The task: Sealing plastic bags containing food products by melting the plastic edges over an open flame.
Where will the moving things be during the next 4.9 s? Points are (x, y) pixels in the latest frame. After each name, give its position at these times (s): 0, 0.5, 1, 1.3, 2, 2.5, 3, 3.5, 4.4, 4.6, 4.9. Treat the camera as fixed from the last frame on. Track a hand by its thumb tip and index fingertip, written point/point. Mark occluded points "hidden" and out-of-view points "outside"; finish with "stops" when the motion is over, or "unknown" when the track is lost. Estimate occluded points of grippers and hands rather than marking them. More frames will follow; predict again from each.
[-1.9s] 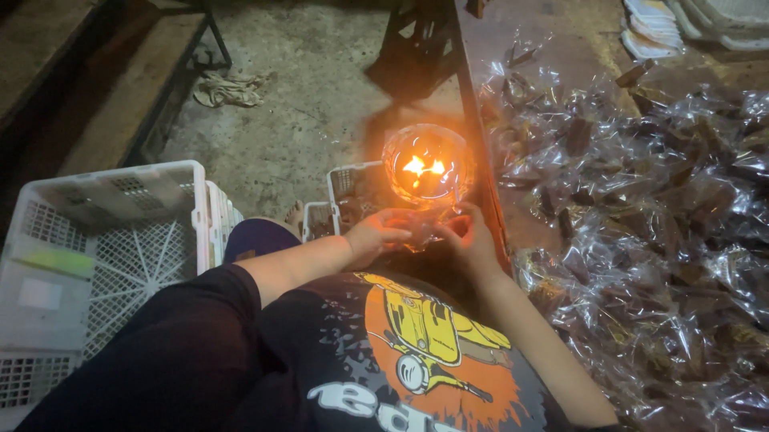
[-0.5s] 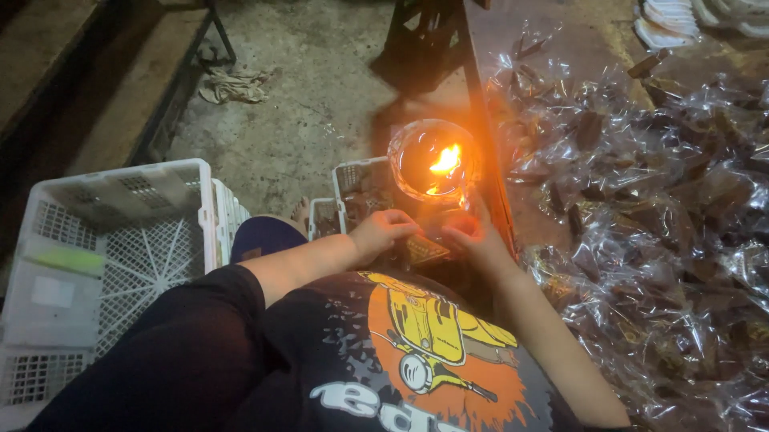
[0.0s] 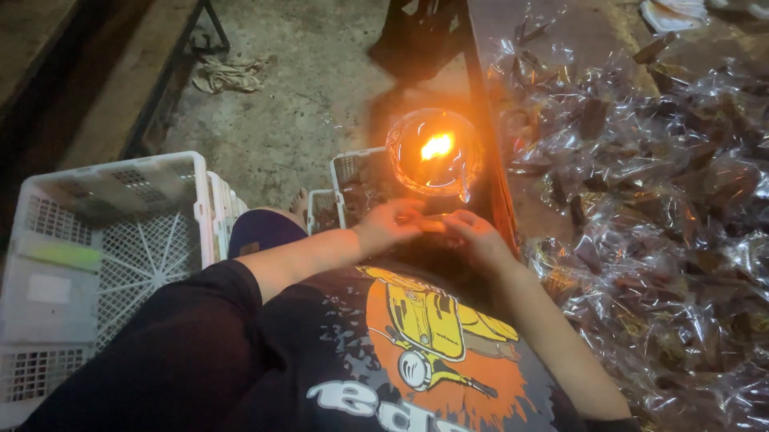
clear plastic bag of brown food: (433, 228) (431, 240) (444, 213) (446, 214) (417, 239) hidden hidden hidden hidden hidden hidden
clear plastic bag of brown food: hidden hidden hidden hidden hidden (556, 200) (554, 194) (562, 195) (430, 214) (426, 220) (422, 226)
left hand: (423, 232)/(423, 205) (450, 254)/(444, 235) (426, 194)/(429, 208) (430, 203)/(432, 216) (423, 226)/(415, 212) (415, 232)/(408, 224) (414, 231)/(410, 223) (412, 226)/(410, 220) (413, 220)/(407, 203) (416, 220)/(409, 203) (420, 227)/(414, 208)
right hand: (443, 219)/(449, 229) (427, 218)/(429, 222) (489, 197)/(482, 193) (475, 199)/(467, 197) (448, 206)/(452, 215) (547, 212)/(564, 208) (543, 213)/(561, 204) (571, 203)/(581, 197) (470, 201)/(469, 207) (422, 227)/(426, 227) (421, 227)/(423, 229)

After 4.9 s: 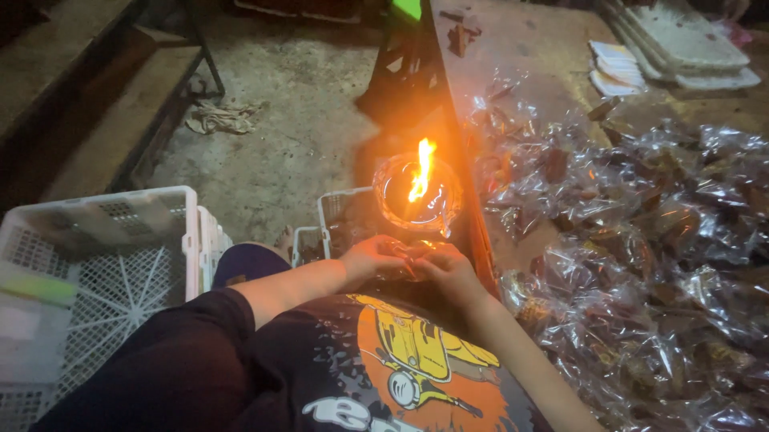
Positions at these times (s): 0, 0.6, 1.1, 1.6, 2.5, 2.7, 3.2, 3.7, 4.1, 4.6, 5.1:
clear plastic bag of brown food: (410, 258) (422, 263) (425, 258) (437, 251) (416, 264) (401, 268) hidden hidden hidden hidden hidden
left hand: (407, 260)/(401, 242) (402, 251)/(397, 254) (424, 288)/(412, 259) (421, 249)/(415, 255) (409, 258)/(403, 234) (395, 248)/(384, 240) (230, 261)/(198, 230) (195, 284)/(183, 261) (196, 283)/(180, 263) (197, 282)/(182, 263) (203, 279)/(187, 260)
right hand: (409, 258)/(411, 260) (427, 244)/(425, 240) (462, 237)/(454, 236) (473, 224)/(467, 227) (407, 264)/(410, 274) (433, 245)/(433, 256) (428, 254)/(426, 257) (530, 277)/(562, 249) (537, 323)/(581, 304) (538, 270)/(560, 246) (551, 261)/(560, 250)

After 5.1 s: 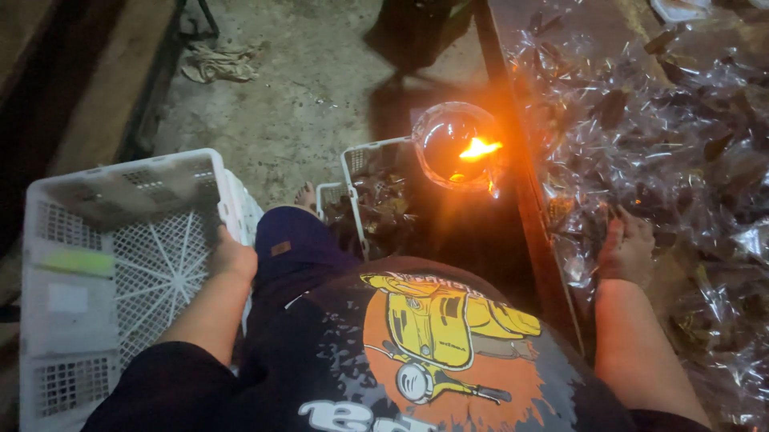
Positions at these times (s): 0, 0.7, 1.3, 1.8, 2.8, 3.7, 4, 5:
clear plastic bag of brown food: hidden (618, 232) (615, 226) (615, 227) (483, 234) (505, 221) (458, 225) (446, 203)
left hand: (244, 249)/(224, 230) (245, 249)/(220, 226) (238, 247)/(223, 225) (240, 245)/(223, 224) (241, 250)/(229, 249) (363, 206)/(344, 189) (489, 226)/(439, 198) (433, 203)/(423, 194)
right hand: (612, 221)/(619, 208) (603, 229)/(619, 226) (600, 226)/(614, 223) (603, 225)/(614, 224) (484, 211)/(459, 220) (461, 228)/(434, 223) (462, 224)/(437, 209) (472, 203)/(479, 213)

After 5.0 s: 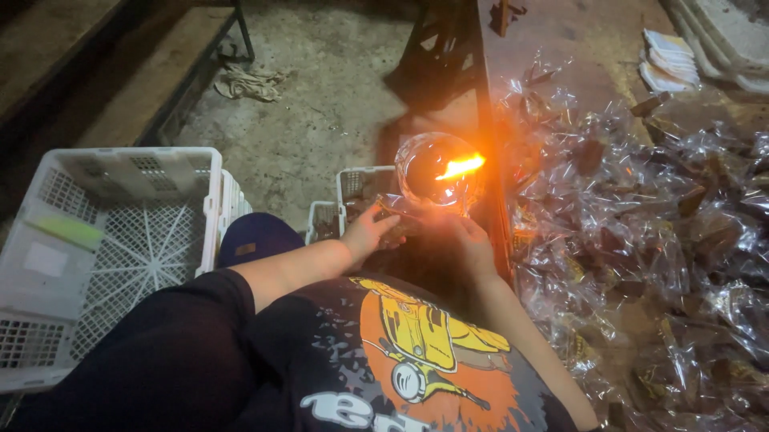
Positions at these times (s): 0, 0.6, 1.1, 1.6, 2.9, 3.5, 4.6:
clear plastic bag of brown food: (411, 216) (415, 229) (421, 241) (414, 227) (439, 227) (413, 251) hidden
left hand: (400, 216)/(394, 208) (406, 221)/(408, 217) (403, 227)/(398, 227) (399, 216)/(394, 211) (437, 234)/(427, 247) (414, 240)/(409, 228) (399, 242)/(394, 236)
right hand: (431, 216)/(437, 227) (418, 230)/(425, 228) (465, 211)/(477, 198) (434, 229)/(437, 233) (458, 209)/(455, 210) (445, 215)/(446, 225) (513, 229)/(527, 234)

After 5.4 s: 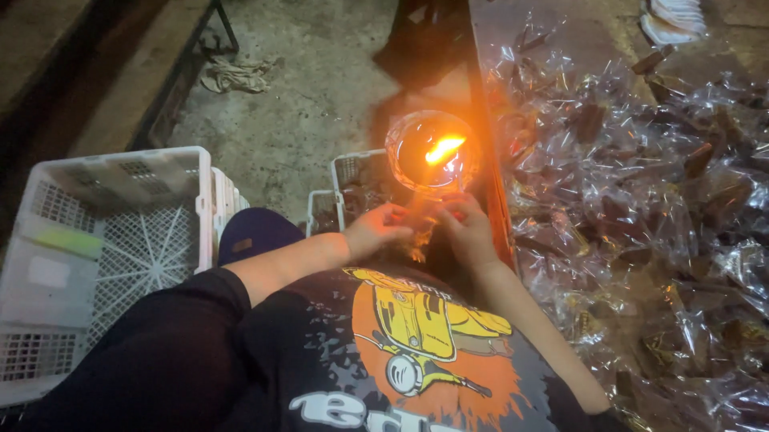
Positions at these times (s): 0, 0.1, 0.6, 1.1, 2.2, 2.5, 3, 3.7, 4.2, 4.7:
clear plastic bag of brown food: (419, 230) (416, 230) (413, 232) (419, 235) (445, 214) (446, 201) (423, 207) hidden hidden hidden
clear plastic bag of brown food: hidden hidden hidden hidden hidden hidden hidden hidden (528, 179) (409, 209)
left hand: (415, 237)/(408, 213) (414, 227)/(408, 210) (403, 221)/(399, 198) (405, 222)/(403, 218) (426, 230)/(421, 228) (422, 183)/(424, 201) (416, 212)/(405, 187) (403, 220)/(398, 210) (404, 219)/(401, 212) (418, 237)/(405, 188)
right hand: (430, 209)/(433, 211) (428, 209)/(433, 207) (418, 214)/(421, 210) (451, 206)/(455, 197) (480, 189)/(481, 188) (481, 187)/(477, 185) (427, 220)/(424, 224) (504, 199)/(521, 196) (524, 190)/(541, 201) (418, 202)/(436, 177)

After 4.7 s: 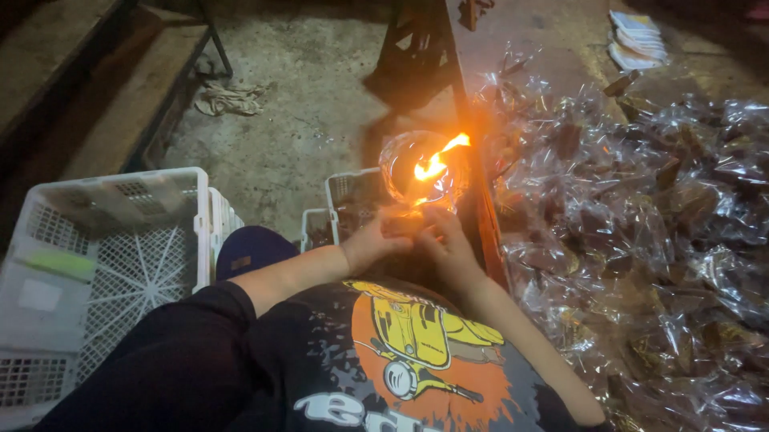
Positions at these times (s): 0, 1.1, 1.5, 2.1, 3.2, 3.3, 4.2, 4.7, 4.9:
clear plastic bag of brown food: (404, 223) (412, 249) (432, 221) (427, 232) hidden hidden hidden hidden hidden
clear plastic bag of brown food: hidden hidden hidden hidden hidden hidden (513, 204) (394, 233) (398, 241)
left hand: (412, 250)/(399, 204) (427, 262)/(419, 238) (413, 206)/(415, 220) (430, 245)/(422, 242) (397, 243)/(391, 236) (397, 243)/(392, 237) (398, 225)/(402, 223) (385, 214)/(389, 206) (395, 222)/(403, 204)
right hand: (412, 216)/(428, 193) (450, 222)/(439, 220) (466, 209)/(463, 205) (435, 213)/(437, 216) (543, 208)/(591, 202) (521, 209)/(569, 199) (507, 206)/(521, 198) (448, 216)/(446, 216) (427, 222)/(432, 222)

